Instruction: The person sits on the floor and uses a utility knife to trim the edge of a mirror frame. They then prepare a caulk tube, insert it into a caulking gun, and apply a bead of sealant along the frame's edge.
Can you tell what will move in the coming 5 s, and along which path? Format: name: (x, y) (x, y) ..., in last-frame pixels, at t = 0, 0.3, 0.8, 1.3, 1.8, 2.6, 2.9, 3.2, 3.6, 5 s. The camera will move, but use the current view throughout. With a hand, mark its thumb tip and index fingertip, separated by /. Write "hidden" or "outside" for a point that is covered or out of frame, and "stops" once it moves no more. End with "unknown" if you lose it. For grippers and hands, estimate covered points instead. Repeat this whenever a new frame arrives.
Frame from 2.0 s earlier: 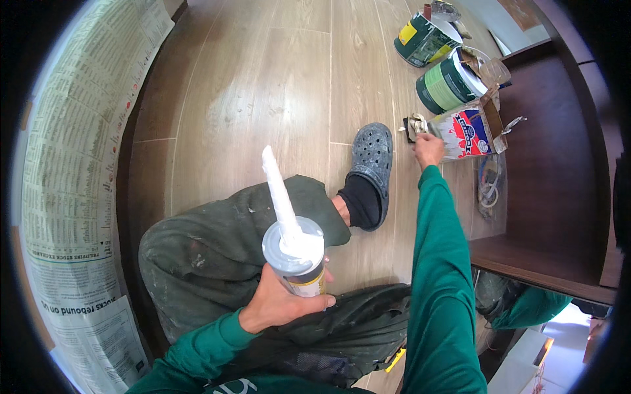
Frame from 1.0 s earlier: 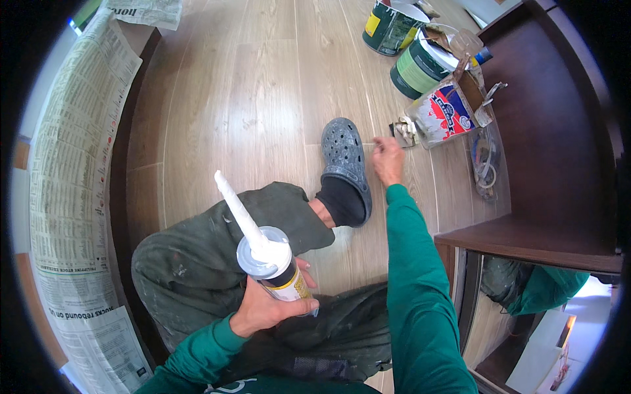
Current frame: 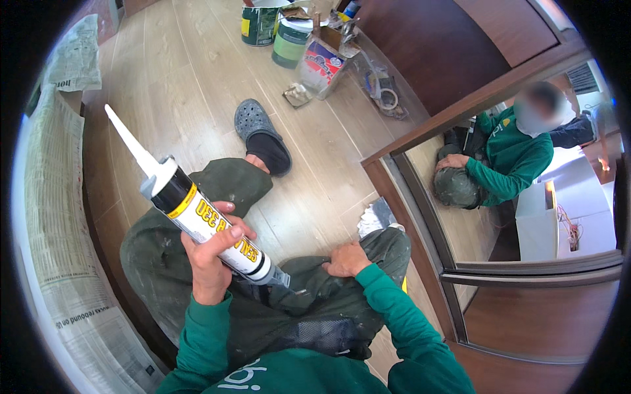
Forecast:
grey caulking gun with sealant tube: (214, 232) (218, 240) (221, 231) (218, 228) (220, 225) (258, 172) (272, 163) (267, 162) (308, 206) (350, 219)
left hand: (233, 230)/(228, 203) (228, 233)/(223, 200) (234, 227)/(223, 202) (238, 232)/(227, 205) (246, 233)/(232, 207) (266, 126)/(270, 138) (277, 97)/(275, 114) (262, 100)/(263, 116) (301, 154)/(300, 169) (344, 305)/(337, 259)
right hand: (326, 266)/(335, 258) (326, 273)/(321, 252) (314, 168)/(337, 155) (307, 181)/(333, 173) (305, 147)/(328, 135) (315, 275)/(292, 273) (335, 281)/(315, 282) (343, 276)/(335, 271) (328, 295)/(320, 260) (355, 283)/(348, 277)

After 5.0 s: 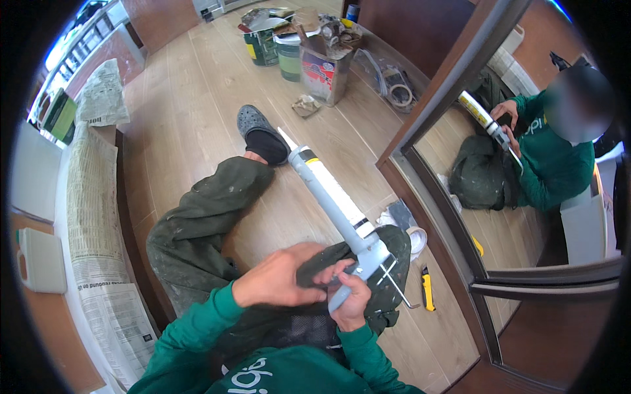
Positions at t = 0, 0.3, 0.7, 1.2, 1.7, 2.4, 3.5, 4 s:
grey caulking gun with sealant tube: (338, 210) (326, 213) (324, 212) (348, 233) (352, 226) (354, 222) stops
left hand: (324, 295)/(322, 249) (314, 313)/(307, 265) (280, 297)/(287, 267) (286, 269)/(304, 248) (303, 261)/(308, 245) (310, 256)/(313, 241) (314, 253)/(321, 236) (311, 253)/(313, 238)
right hand: (343, 275)/(337, 269) (317, 272)/(315, 265) (311, 299)/(312, 267) (359, 215)/(342, 222) (366, 206)/(349, 212) (367, 203)/(352, 208) stops

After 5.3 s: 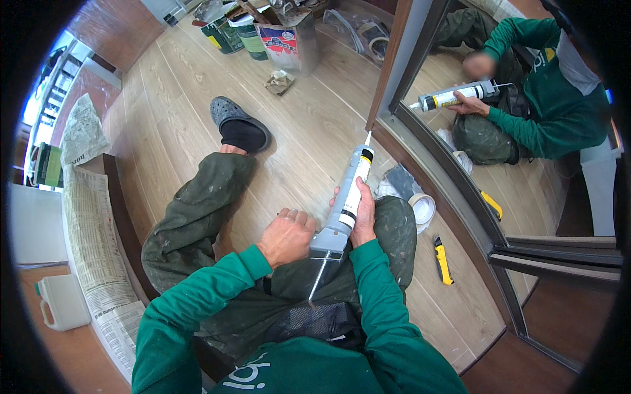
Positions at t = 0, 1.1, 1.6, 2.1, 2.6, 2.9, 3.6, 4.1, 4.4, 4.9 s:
grey caulking gun with sealant tube: (348, 199) (340, 205) (293, 199) (287, 184) (275, 203) (273, 208) (283, 207) (322, 196) (316, 207) (327, 204)
left hand: (304, 243)/(304, 229) (290, 260)/(299, 240) (246, 264)/(247, 247) (231, 236)/(224, 215) (260, 118)/(257, 97) (260, 119)/(261, 103) (269, 122)/(277, 104) (271, 217)/(270, 170) (253, 269)/(264, 230) (266, 236)/(280, 217)
right hand: (361, 178)/(345, 183) (352, 187)/(333, 191) (307, 167)/(285, 180) (315, 162)/(272, 169) (318, 188)/(275, 197) (312, 199)/(273, 201) (318, 201)/(279, 198) (363, 178)/(313, 183) (354, 180)/(315, 188) (362, 178)/(327, 189)

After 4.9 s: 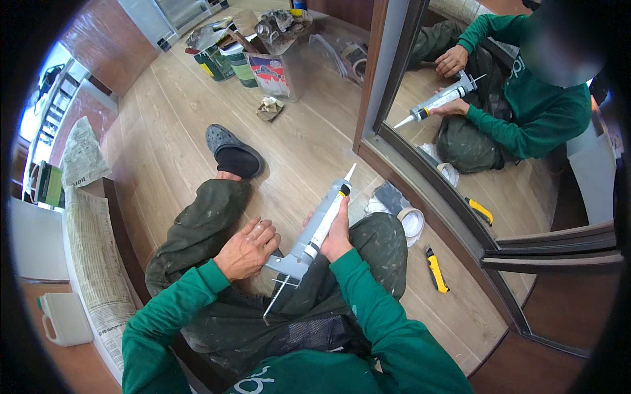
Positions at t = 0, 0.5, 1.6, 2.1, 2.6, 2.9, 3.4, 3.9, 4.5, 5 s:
grey caulking gun with sealant tube: (319, 224) (325, 217) (327, 213) (325, 213) (326, 214) (326, 213) (326, 214) (326, 214) (328, 224) (329, 227)
left hand: (263, 256)/(276, 238) (274, 246)/(274, 239) (279, 240)/(275, 234) (277, 239)/(274, 233) (278, 241)/(274, 235) (276, 242)/(274, 236) (274, 245)/(272, 239) (275, 249)/(273, 243) (288, 278)/(291, 260) (282, 273)/(289, 252)
right hand: (351, 197)/(319, 209) (353, 187)/(324, 198) (356, 185)/(326, 197) (355, 186)/(325, 197) (356, 186)/(325, 198) (356, 186)/(325, 196) (357, 185)/(325, 196) (355, 187)/(324, 196) (337, 201)/(325, 209) (350, 201)/(330, 208)

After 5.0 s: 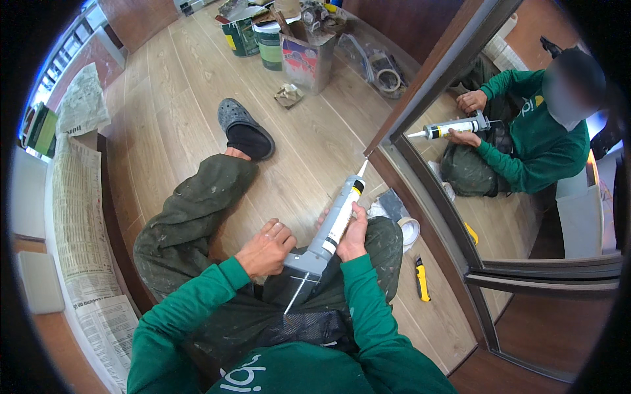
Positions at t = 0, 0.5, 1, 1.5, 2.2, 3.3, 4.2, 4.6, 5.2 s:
grey caulking gun with sealant tube: (333, 223) (336, 215) (335, 211) (327, 212) (328, 207) stops
left hand: (279, 262)/(291, 242) (279, 250)/(289, 235) (282, 241)/(288, 228) (282, 226)/(284, 214) (292, 218)/(293, 207) (296, 213)/(297, 201) (290, 215)/(287, 204) stops
right hand: (357, 201)/(335, 204) (363, 194)/(336, 197) (362, 193)/(335, 193) (357, 193)/(330, 191) (356, 187)/(327, 186) (356, 182)/(328, 181) stops

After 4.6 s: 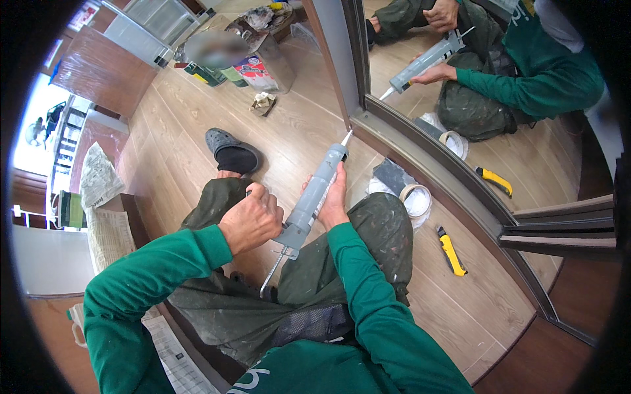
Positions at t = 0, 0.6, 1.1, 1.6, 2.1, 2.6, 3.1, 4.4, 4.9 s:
left hand: (269, 220)/(262, 210) (268, 222)/(261, 214) (268, 226)/(260, 219) (270, 233)/(263, 225) (276, 224)/(269, 216) (275, 218)/(271, 210) stops

